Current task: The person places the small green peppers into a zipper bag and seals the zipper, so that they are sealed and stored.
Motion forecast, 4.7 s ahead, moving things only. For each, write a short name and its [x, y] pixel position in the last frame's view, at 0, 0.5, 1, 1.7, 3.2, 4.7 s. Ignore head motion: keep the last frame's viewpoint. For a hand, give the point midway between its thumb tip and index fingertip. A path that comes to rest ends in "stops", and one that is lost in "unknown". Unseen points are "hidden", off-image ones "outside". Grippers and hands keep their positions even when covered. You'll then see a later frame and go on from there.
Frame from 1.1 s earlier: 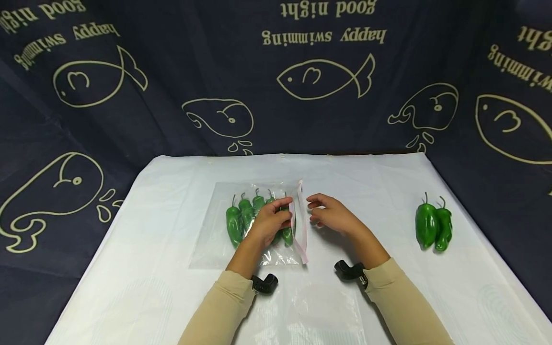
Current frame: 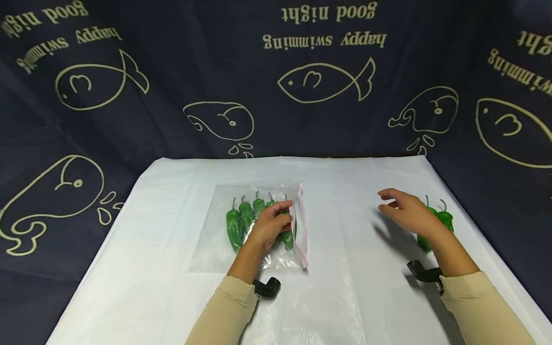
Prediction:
small green pepper: [424, 230] [424, 230] [424, 230] [426, 229] [406, 222] [342, 216]
right hand: [379, 200] [404, 205] [418, 210] [428, 214] [407, 209] [343, 202]

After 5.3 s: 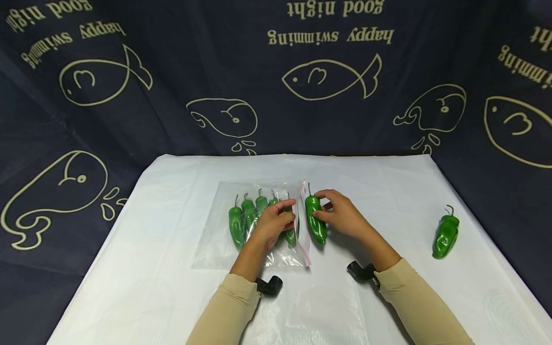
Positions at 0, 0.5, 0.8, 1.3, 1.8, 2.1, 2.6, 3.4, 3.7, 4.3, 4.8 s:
small green pepper: [316, 219] [307, 221] [307, 222] [307, 224] [304, 223] [303, 223] [300, 223] stops
right hand: [315, 205] [306, 207] [308, 209] [307, 211] [303, 210] [302, 210] [305, 210] [305, 211] [313, 210] [334, 206] [357, 204]

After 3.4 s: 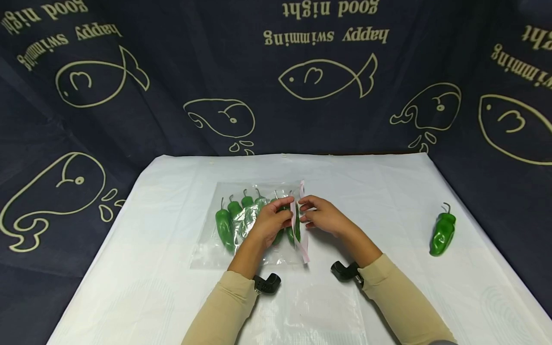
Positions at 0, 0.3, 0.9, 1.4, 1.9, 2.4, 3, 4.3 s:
right hand: [302, 210] [310, 209] [331, 205] [354, 202] [389, 203] [422, 205] [449, 212] [449, 220]

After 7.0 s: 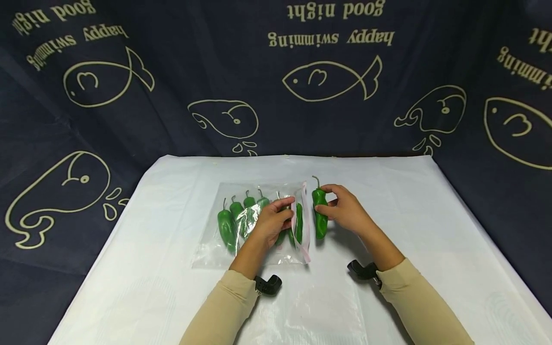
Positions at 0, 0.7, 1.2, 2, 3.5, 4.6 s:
small green pepper: [320, 213] [305, 220] [305, 221] [302, 224] [294, 226] [298, 221]
right hand: [318, 199] [303, 205] [304, 208] [302, 213] [303, 208] [308, 207]

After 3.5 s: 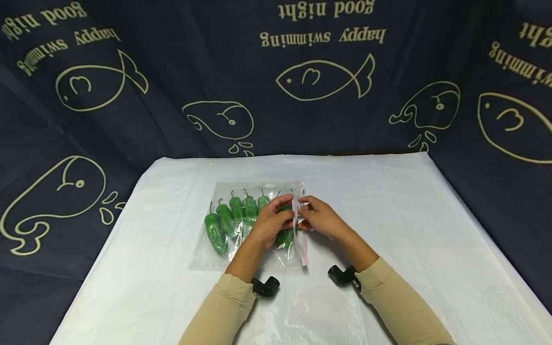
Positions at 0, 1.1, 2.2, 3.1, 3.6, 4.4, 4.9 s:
left hand: [295, 206] [296, 210] [295, 203] [268, 212] [171, 217] [179, 220] [178, 223]
right hand: [299, 207] [304, 206] [304, 205] [343, 201] [382, 203] [315, 209] [305, 208]

